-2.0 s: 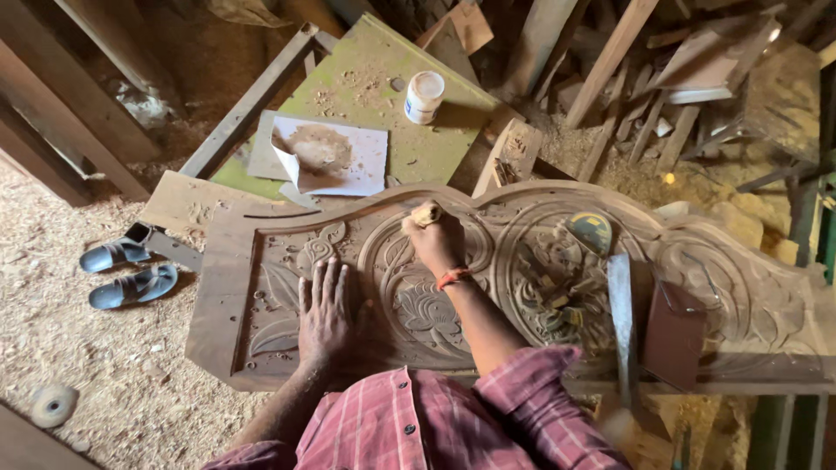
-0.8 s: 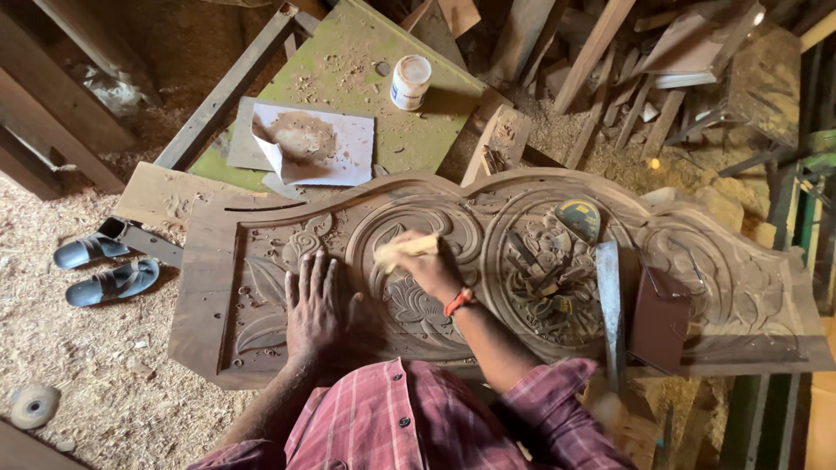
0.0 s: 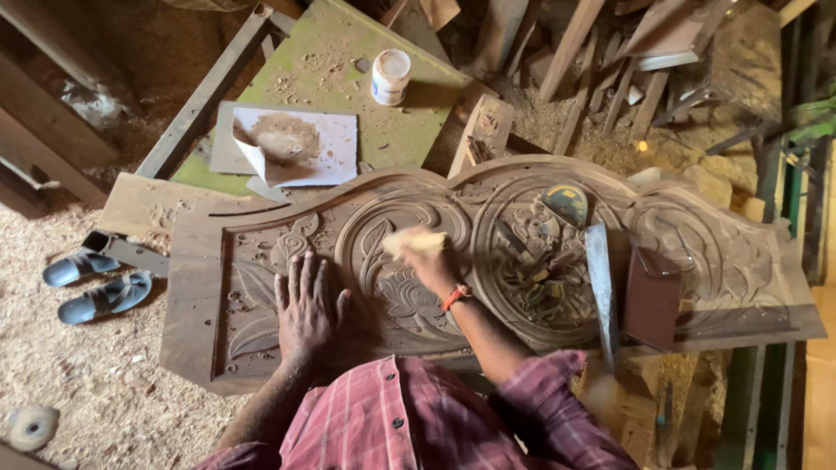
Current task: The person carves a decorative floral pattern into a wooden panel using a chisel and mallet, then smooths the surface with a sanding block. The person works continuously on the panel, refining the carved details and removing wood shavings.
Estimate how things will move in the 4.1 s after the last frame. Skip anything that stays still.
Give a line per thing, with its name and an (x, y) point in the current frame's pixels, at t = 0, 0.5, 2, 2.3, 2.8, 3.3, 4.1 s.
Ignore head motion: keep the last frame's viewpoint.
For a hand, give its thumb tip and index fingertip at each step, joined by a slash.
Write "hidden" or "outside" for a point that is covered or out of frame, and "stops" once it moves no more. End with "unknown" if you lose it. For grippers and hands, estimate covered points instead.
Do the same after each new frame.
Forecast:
small pale wooden-handled brush: (415, 243) (453, 238) (490, 212) (491, 239) (453, 265) (441, 244) (367, 234)
left hand: (345, 292)/(319, 261) (344, 293)/(319, 262) (344, 289)/(321, 259) (341, 291)/(319, 260) (333, 289)/(320, 260) (330, 292)/(317, 260) (324, 290)/(309, 253)
right hand: (405, 243)/(403, 235) (437, 245)/(435, 237) (480, 213)/(484, 209) (475, 239)/(478, 236) (441, 260)/(446, 255) (423, 240)/(427, 233) (355, 234)/(360, 232)

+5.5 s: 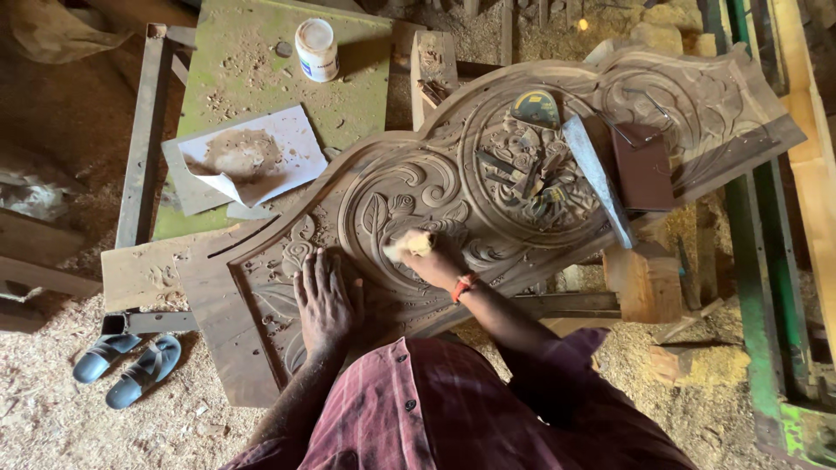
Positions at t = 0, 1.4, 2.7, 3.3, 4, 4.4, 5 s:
small pale wooden-handled brush: (411, 244) (521, 248) (469, 268) (508, 281) (516, 279) (482, 279) (422, 227)
left hand: (358, 279)/(329, 253) (358, 280)/(332, 253) (357, 276)/(333, 249) (357, 276)/(333, 250) (363, 277)/(341, 252) (350, 277)/(336, 256) (341, 319)/(327, 306)
right hand: (405, 246)/(408, 238) (506, 243)/(507, 236) (449, 273)/(446, 263) (496, 274)/(495, 273) (497, 266)/(499, 260) (453, 280)/(443, 277) (417, 240)/(405, 233)

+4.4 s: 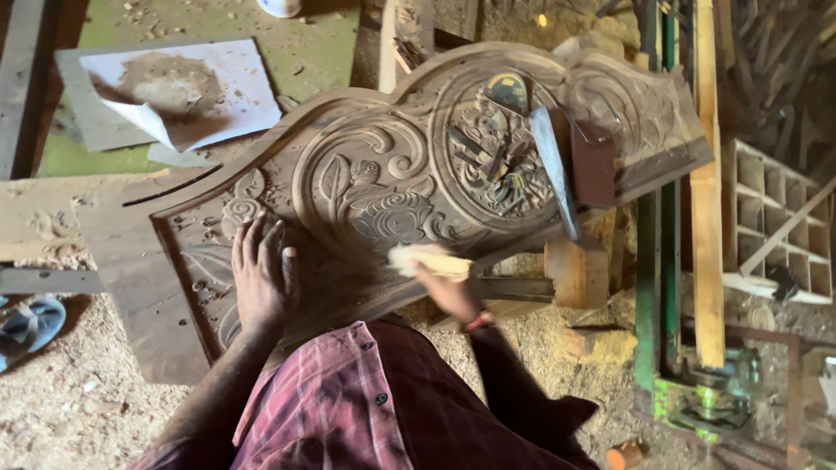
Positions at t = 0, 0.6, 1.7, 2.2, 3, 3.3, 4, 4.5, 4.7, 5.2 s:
small pale wooden-handled brush: (432, 264) (376, 203) (369, 266) (339, 267) (351, 247) (346, 225) (315, 186) (327, 76) (342, 170) (371, 157)
left hand: (290, 249)/(275, 223) (275, 294)/(259, 279) (310, 359)/(285, 356) (329, 336)/(305, 331) (358, 297)/(342, 288) (356, 296)/(338, 287) (352, 297)/(338, 285) (348, 297)/(337, 285) (346, 295)/(335, 284) (343, 298)/(329, 287)
right hand: (403, 262)/(392, 258) (369, 217)/(356, 208) (380, 273)/(368, 282) (349, 277)/(343, 280) (352, 264)/(345, 262) (347, 248)/(346, 249) (289, 148)/(282, 153) (311, 83)/(302, 78) (328, 153)/(315, 144) (358, 153)/(350, 162)

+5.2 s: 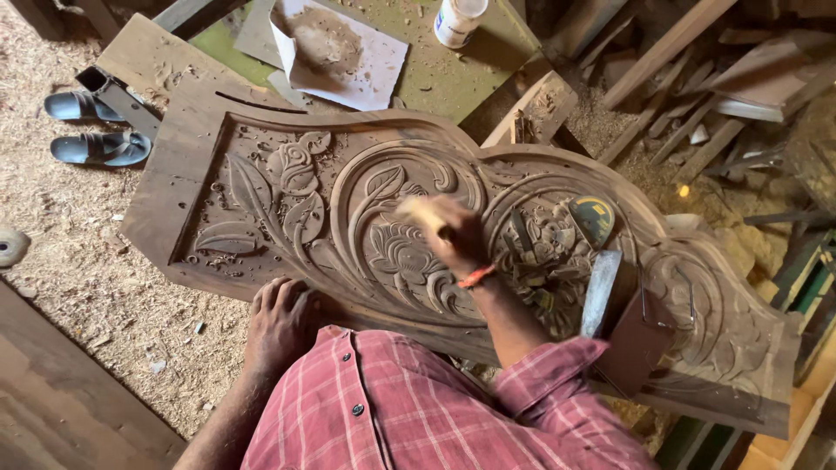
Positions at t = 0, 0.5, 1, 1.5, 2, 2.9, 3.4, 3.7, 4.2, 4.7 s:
small pale wooden-handled brush: (426, 217) (456, 213) (453, 152) (469, 153) (421, 138) (352, 155) (332, 175) (352, 180) (344, 181) (392, 134)
left hand: (316, 306)/(313, 288) (316, 301)/(315, 287) (317, 303)/(317, 288) (310, 304)/(310, 288) (275, 286)/(275, 263) (283, 289)/(288, 254) (281, 281)/(276, 245) (278, 283)/(272, 248) (293, 302)/(281, 267) (315, 331)/(333, 301)
right hand: (418, 207)/(407, 208) (441, 217)/(434, 219) (450, 144)/(451, 135) (464, 139)/(471, 142) (419, 131)/(421, 119) (337, 151)/(329, 138) (320, 177)/(317, 167) (343, 187)/(343, 177) (340, 192)/(342, 188) (375, 121)/(379, 126)

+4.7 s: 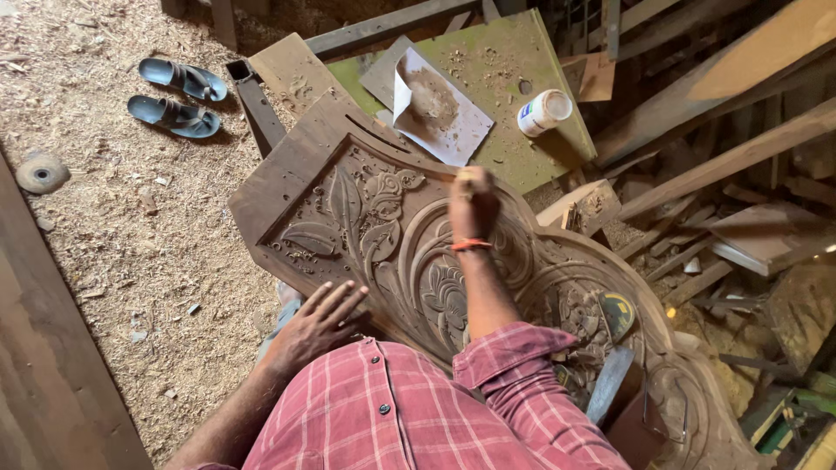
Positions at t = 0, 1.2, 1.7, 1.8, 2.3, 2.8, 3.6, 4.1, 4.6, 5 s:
small pale wooden-handled brush: (469, 184) (376, 159) (382, 171) (386, 225) (354, 265) (305, 214) (335, 184) (337, 205) (358, 175) (344, 199)
left hand: (344, 335)/(369, 312) (343, 287)/(323, 246) (342, 301)/(322, 255) (335, 303)/(316, 258) (324, 301)/(293, 263) (323, 310)/(295, 273) (323, 310)/(301, 270) (318, 297)/(307, 254) (314, 284)/(296, 244) (281, 269)/(258, 235)
right hand: (459, 170)/(460, 175) (367, 162)/(367, 156) (361, 180)/(358, 169) (375, 244)/(372, 221) (342, 273)/(332, 271) (296, 225)/(291, 213) (320, 190)/(321, 181) (333, 190)/(332, 182) (341, 194)/(338, 185) (340, 207)/(336, 201)

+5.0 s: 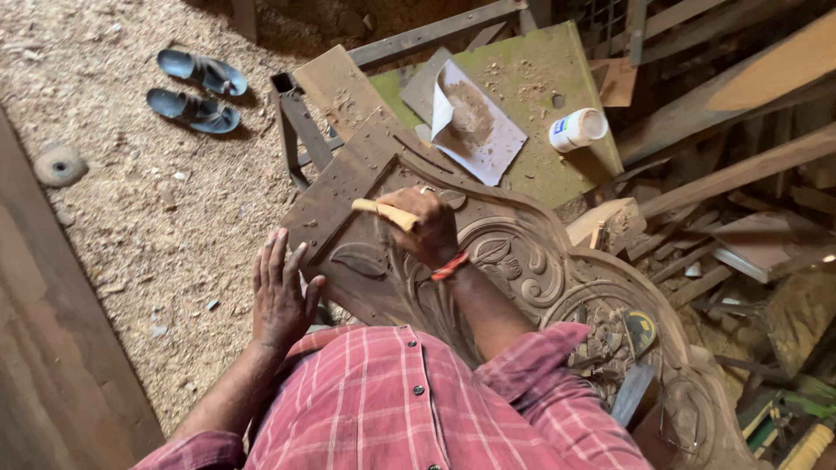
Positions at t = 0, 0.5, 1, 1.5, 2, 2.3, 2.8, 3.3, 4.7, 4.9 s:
small pale wooden-handled brush: (385, 213) (381, 249) (398, 228) (399, 265) (371, 271) (351, 203) (327, 226) (365, 191) (440, 206) (426, 205)
left hand: (320, 278)/(299, 244) (351, 301)/(345, 270) (364, 310)/(361, 286) (368, 296)/(353, 262) (282, 275)/(255, 256) (301, 287)/(284, 267) (308, 285)/(298, 271) (340, 282)/(334, 261) (351, 257)/(348, 239) (352, 256)/(345, 232)
right hand: (381, 221)/(378, 215) (382, 252)/(393, 249) (389, 231)/(399, 234) (397, 266)/(399, 264) (358, 282)/(373, 273) (333, 211)/(341, 212) (321, 245)/(320, 231) (360, 202)/(363, 193) (427, 202)/(435, 200) (413, 207)/(422, 203)

